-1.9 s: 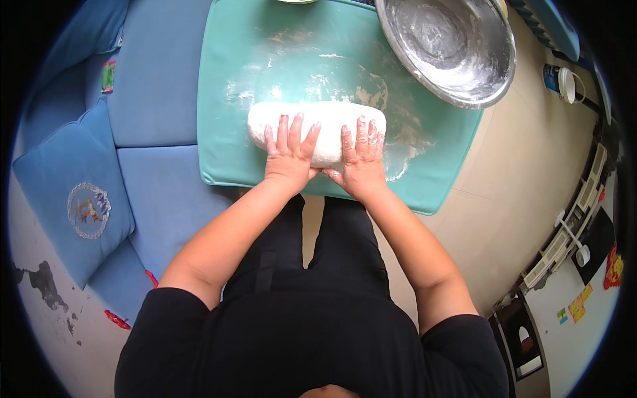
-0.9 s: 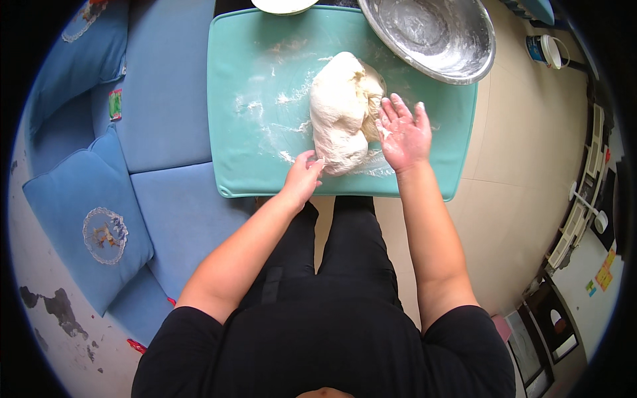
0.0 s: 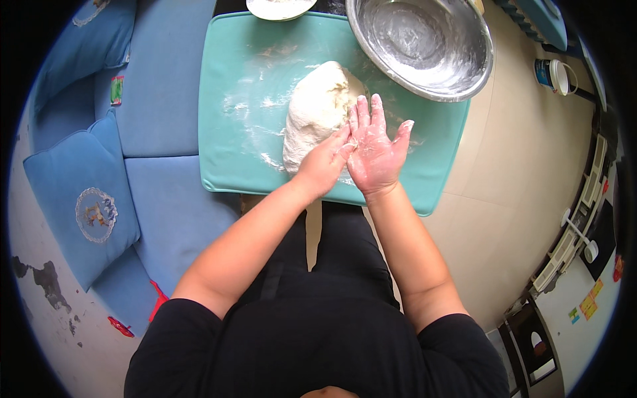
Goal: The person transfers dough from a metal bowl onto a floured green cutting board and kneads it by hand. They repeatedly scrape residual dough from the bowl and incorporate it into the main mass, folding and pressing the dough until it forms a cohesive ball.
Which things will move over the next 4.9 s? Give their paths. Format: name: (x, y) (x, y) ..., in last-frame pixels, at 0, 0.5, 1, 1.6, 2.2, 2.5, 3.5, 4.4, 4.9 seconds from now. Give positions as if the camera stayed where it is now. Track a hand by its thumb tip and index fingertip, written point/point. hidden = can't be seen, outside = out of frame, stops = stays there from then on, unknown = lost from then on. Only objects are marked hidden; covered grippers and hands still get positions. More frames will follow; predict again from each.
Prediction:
left hand: (348, 146)/(347, 127) (313, 112)/(310, 111) (312, 128)/(323, 117) (323, 118)/(327, 120) (313, 122)/(332, 121) (317, 125)/(320, 131) (334, 117)/(343, 121) (332, 130)/(332, 113) (328, 117)/(320, 122)
right hand: (411, 121)/(369, 97) (361, 119)/(362, 126) (329, 127)/(319, 122) (326, 117)/(319, 112) (336, 113)/(325, 121) (325, 127)/(324, 132) (337, 110)/(322, 106) (344, 119)/(339, 127) (339, 117)/(336, 124)

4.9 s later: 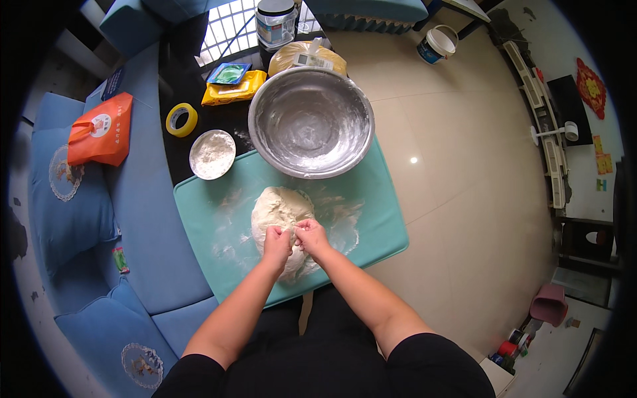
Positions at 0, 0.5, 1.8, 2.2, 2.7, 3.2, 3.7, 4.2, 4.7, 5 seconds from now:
large white dough mass: (284, 221) (284, 221) (284, 221) (284, 221) (284, 221) (273, 228) (266, 233) (269, 230) (270, 252) (275, 255)
left hand: (288, 227)/(284, 234) (287, 226)/(293, 232) (290, 225)/(294, 238) (277, 226)/(285, 221) (283, 229)/(295, 229) (264, 219)/(255, 207) (275, 245)/(271, 218) (276, 232)/(276, 212) (253, 235)/(254, 227) (271, 283)/(261, 240)
right hand: (295, 223)/(296, 229) (294, 227)/(289, 224) (290, 233)/(292, 229) (287, 238)/(287, 227) (285, 237)/(284, 227) (271, 238)/(281, 221) (291, 260)/(294, 257) (291, 247)/(297, 247) (281, 247)/(280, 227) (293, 269)/(280, 235)

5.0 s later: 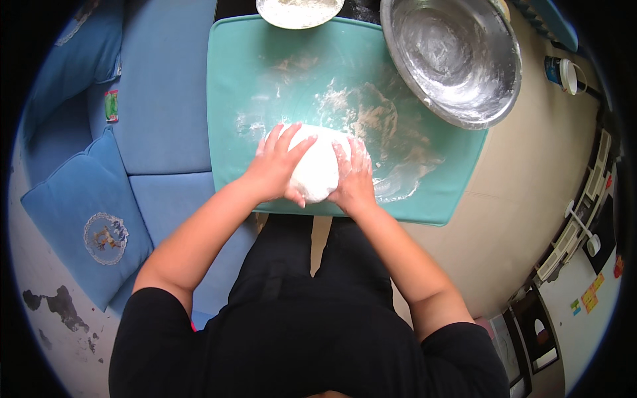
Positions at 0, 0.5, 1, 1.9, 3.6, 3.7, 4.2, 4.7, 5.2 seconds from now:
large white dough mass: (317, 161) (322, 128) (316, 159) (319, 165) (298, 131) (297, 131) (302, 135) (279, 142) (271, 143)
left hand: (297, 195)/(311, 137) (306, 111)/(311, 74) (308, 185)/(315, 145) (305, 183)/(319, 158) (299, 121)/(278, 108) (299, 120)/(278, 107) (345, 155)/(350, 132) (276, 170)/(276, 159) (269, 171)/(264, 160)
right hand: (328, 187)/(338, 142) (339, 122)/(350, 88) (327, 189)/(332, 143) (335, 192)/(327, 158) (376, 165)/(377, 164) (376, 165)/(376, 164) (354, 164)/(347, 151) (351, 129)/(371, 106) (366, 134)/(385, 110)

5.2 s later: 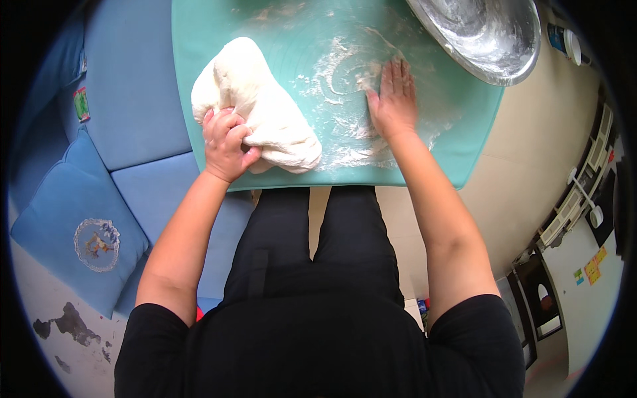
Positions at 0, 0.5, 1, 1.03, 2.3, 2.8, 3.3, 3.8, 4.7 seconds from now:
large white dough mass: (255, 109) (255, 108) (256, 107) (256, 106) (260, 105) (258, 105) (259, 107) (265, 105) (293, 90)
left hand: (256, 143)/(249, 131) (263, 140)/(254, 126) (266, 139)/(259, 122) (266, 139)/(259, 122) (275, 136)/(266, 116) (273, 134)/(266, 115) (220, 109)/(203, 103) (246, 106)/(223, 99) (277, 145)/(254, 122)
right hand: (368, 91)/(388, 62) (346, 104)/(367, 74) (345, 139)/(352, 105) (350, 137)/(358, 103) (350, 144)/(351, 112) (313, 108)/(311, 74) (366, 108)/(382, 77) (358, 137)/(358, 110) (325, 136)/(335, 115)

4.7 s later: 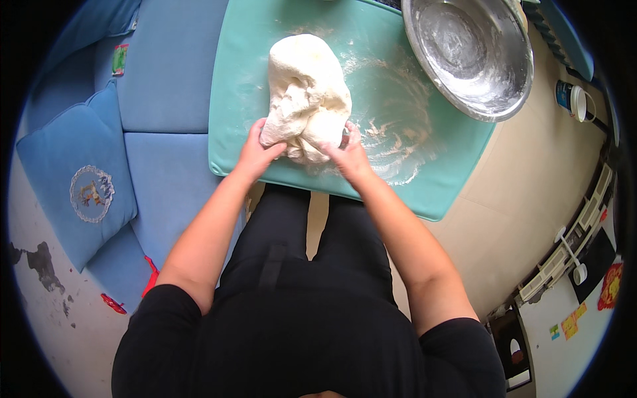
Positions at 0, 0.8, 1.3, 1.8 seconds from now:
large white dough mass: (308, 99) (350, 114) (348, 108) (350, 100)
left hand: (283, 143)/(268, 119) (346, 153)/(353, 134) (343, 118)/(342, 118) (344, 115)/(345, 109)
right hand: (325, 142)/(337, 129) (375, 160)/(382, 137) (363, 128)/(363, 131) (363, 110)/(365, 118)

